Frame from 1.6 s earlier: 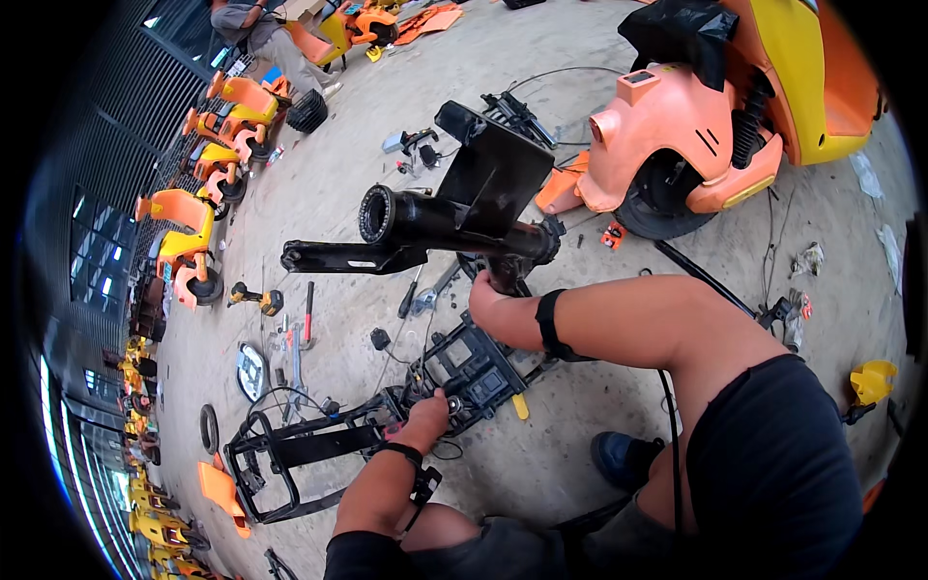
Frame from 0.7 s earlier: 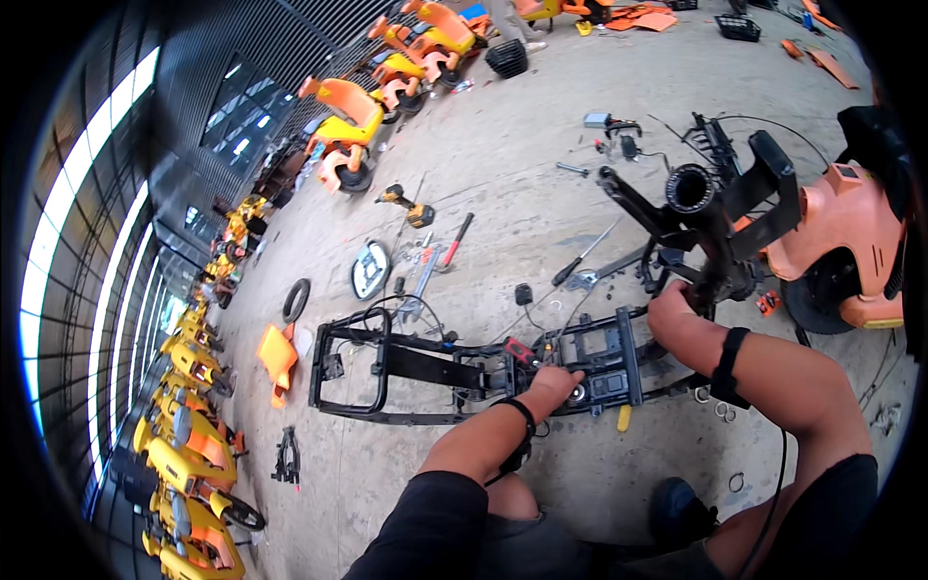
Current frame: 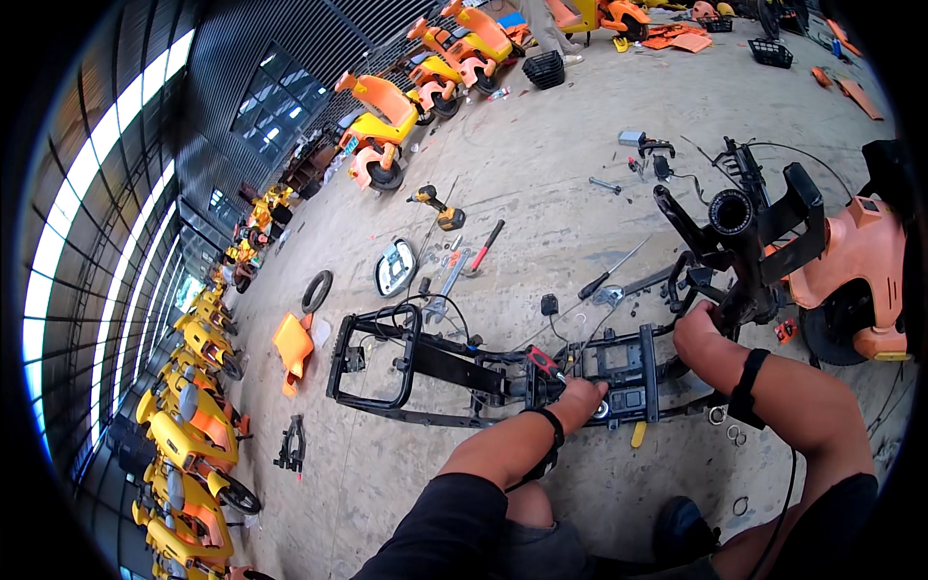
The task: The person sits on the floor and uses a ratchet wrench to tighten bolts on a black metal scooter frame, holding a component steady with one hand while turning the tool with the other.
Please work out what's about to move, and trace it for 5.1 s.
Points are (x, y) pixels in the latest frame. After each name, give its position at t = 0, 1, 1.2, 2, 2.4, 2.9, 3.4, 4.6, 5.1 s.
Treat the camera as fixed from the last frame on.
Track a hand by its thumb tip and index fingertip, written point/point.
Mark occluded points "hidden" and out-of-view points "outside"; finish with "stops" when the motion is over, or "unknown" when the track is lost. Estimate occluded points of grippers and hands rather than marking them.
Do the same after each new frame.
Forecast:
ratchet wrench with red and black handle: (557, 373) hidden hidden (536, 395) (570, 461) (554, 445) (545, 398) (593, 409) (545, 400)
left hand: (591, 401)/(595, 391) (582, 423)/(579, 401) (584, 430)/(577, 417) (574, 410)/(579, 395) (591, 436)/(587, 446) (613, 416)/(583, 410) (595, 428)/(607, 407) (594, 419)/(593, 401) (591, 417)/(604, 397)

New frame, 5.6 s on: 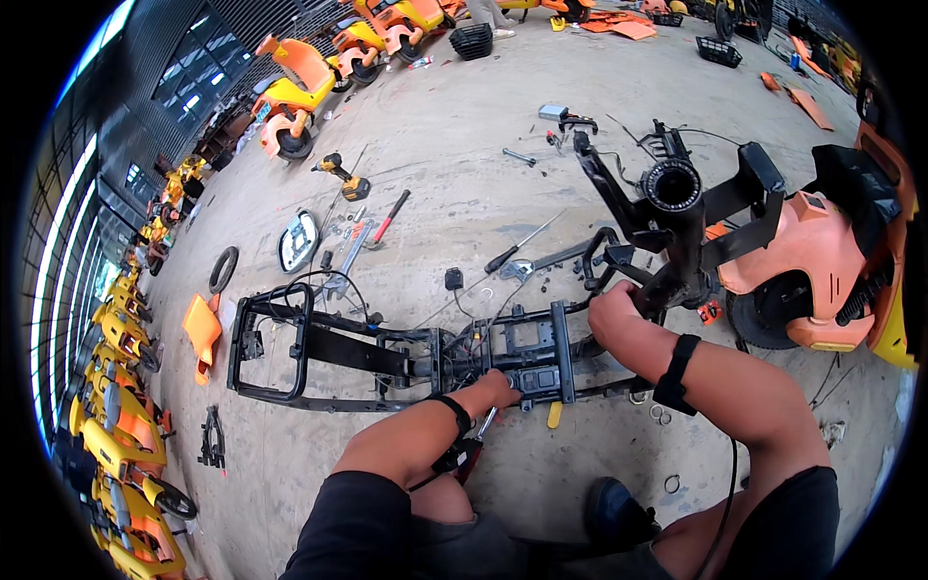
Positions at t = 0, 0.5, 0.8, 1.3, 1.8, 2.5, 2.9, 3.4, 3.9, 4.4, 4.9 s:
ratchet wrench with red and black handle: (480, 435) (457, 361) (438, 391) (484, 443) (450, 370) (492, 438) (465, 420) (431, 396) (469, 423) (465, 421) (447, 366)
left hand: (516, 395)/(502, 400) (500, 394)/(512, 382) (501, 402)/(506, 381) (518, 396)/(505, 406) (488, 401)/(497, 380) (510, 388)/(503, 398) (495, 404)/(499, 382) (502, 407)/(506, 381) (508, 397)/(494, 400) (513, 404)/(492, 384) (497, 406)/(506, 385)

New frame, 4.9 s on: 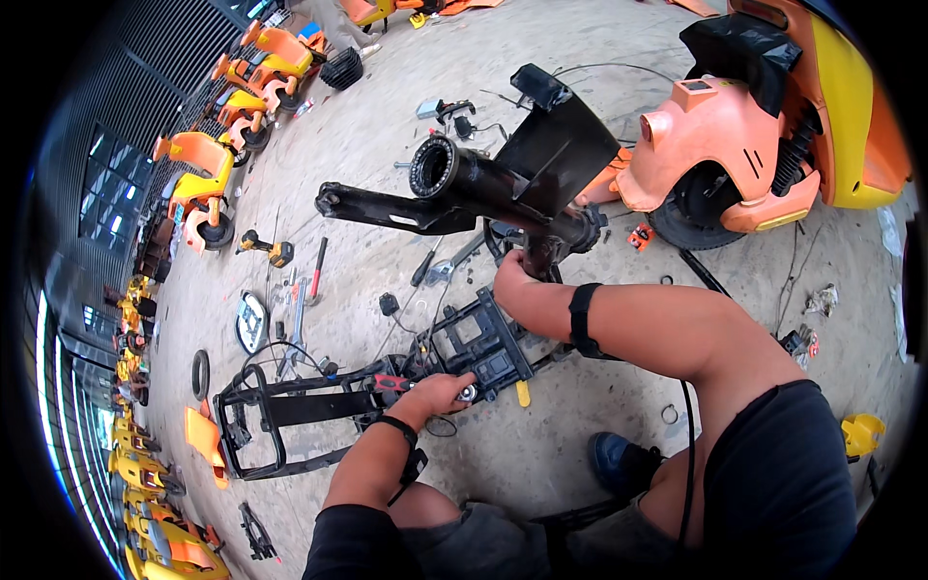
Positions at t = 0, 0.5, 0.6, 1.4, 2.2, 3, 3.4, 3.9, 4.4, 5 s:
ratchet wrench with red and black handle: (409, 386) (463, 392) (462, 391) (461, 391) (457, 387) (442, 397) (460, 397) (413, 390) (450, 386) (412, 386)
left hand: (469, 405)/(469, 382) (478, 404)/(462, 384) (479, 401)/(460, 385) (483, 396)/(455, 377) (477, 385)/(449, 379) (467, 387)/(450, 390) (475, 394)/(455, 378) (465, 396)/(461, 378) (462, 392)/(451, 396) (456, 392)/(456, 376)

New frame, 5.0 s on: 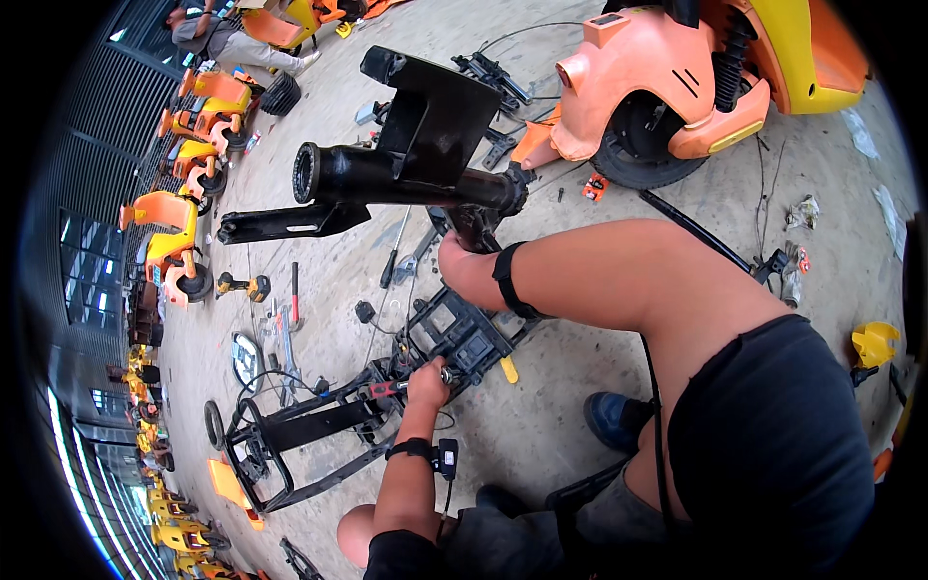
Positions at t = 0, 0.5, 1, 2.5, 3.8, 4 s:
ratchet wrench with red and black handle: (402, 386) (412, 419) (446, 376) (407, 401) (402, 394) (402, 379)
left hand: (446, 382)/(443, 367) (455, 386)/(444, 375) (455, 382)/(450, 389) (451, 388)/(449, 378) (448, 384)/(446, 373) (449, 378)/(446, 369)

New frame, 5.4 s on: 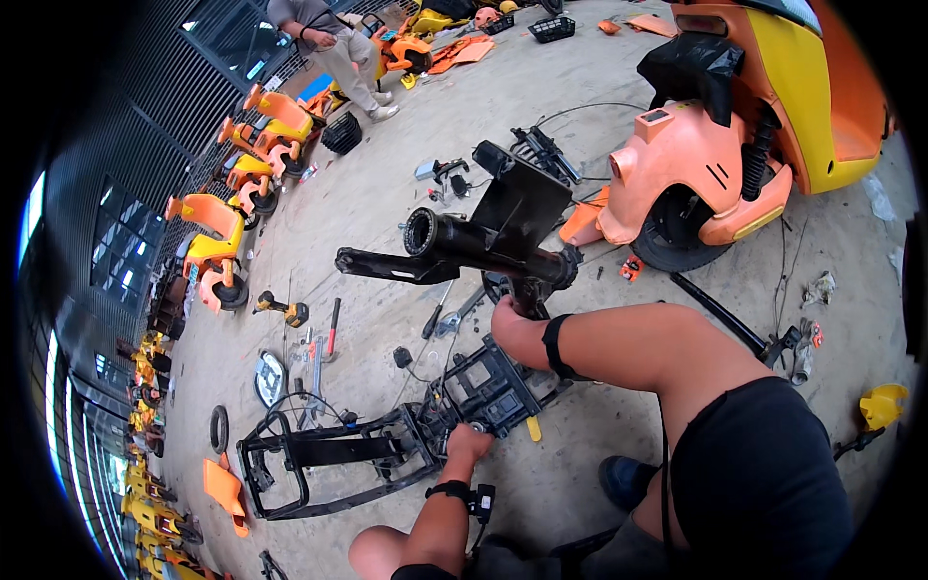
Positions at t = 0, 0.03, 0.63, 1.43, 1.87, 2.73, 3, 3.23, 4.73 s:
ratchet wrench with red and black handle: (473, 431) (475, 429) (476, 425) (427, 432) (476, 426) (482, 423) (482, 425) (494, 416) (529, 381)
left hand: (487, 439)/(477, 438) (488, 440)/(478, 440) (487, 436)/(485, 443) (469, 434)/(471, 421) (486, 434)/(475, 433) (499, 411)/(494, 437) (499, 410)/(497, 427) (507, 409)/(499, 417) (534, 388)/(533, 390)
right hand: (534, 341)/(529, 327) (533, 342)/(528, 327) (534, 339)/(527, 329) (535, 341)/(525, 328) (539, 340)/(529, 329) (531, 333)/(533, 323) (535, 326)/(538, 316) (538, 322)/(541, 314) (579, 430)/(590, 403)

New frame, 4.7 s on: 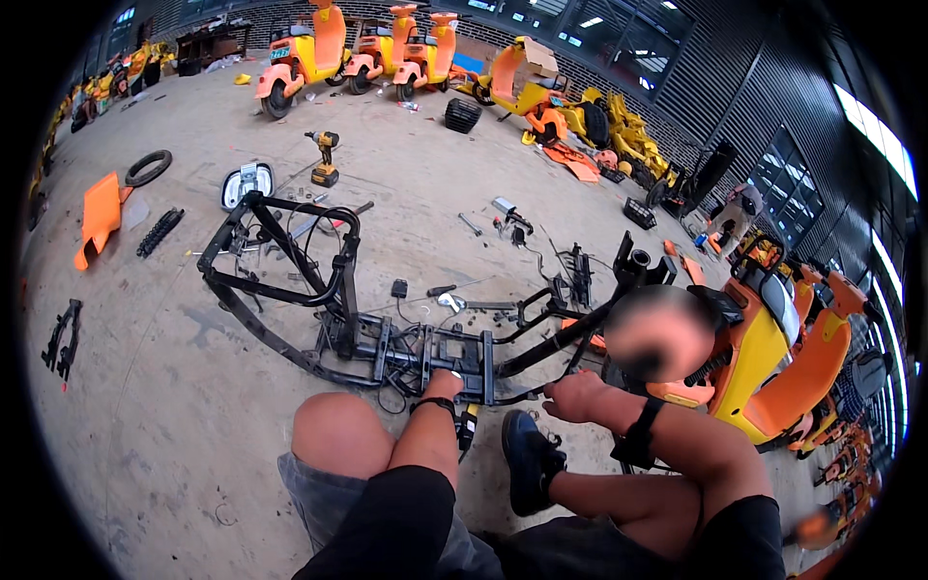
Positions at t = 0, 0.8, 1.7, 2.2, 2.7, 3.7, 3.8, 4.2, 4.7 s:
ratchet wrench with red and black handle: (455, 378) (448, 378) (422, 433) (413, 439) (418, 427) (480, 403) (482, 394) (486, 396) (433, 428)
left hand: (457, 385)/(451, 387) (459, 385)/(445, 388) (416, 400)/(418, 396) (418, 369)/(397, 355) (524, 485)/(491, 434) (419, 444)/(398, 432) (408, 440)/(386, 433) (422, 497)/(411, 488) (465, 479)/(459, 474)
right hand: (548, 409)/(556, 400) (459, 380)/(466, 376) (410, 408)/(424, 389) (409, 426)/(400, 407) (422, 405)/(418, 400) (443, 385)/(440, 366) (443, 384)/(433, 366) (442, 387)/(436, 369) (424, 379)/(440, 374)

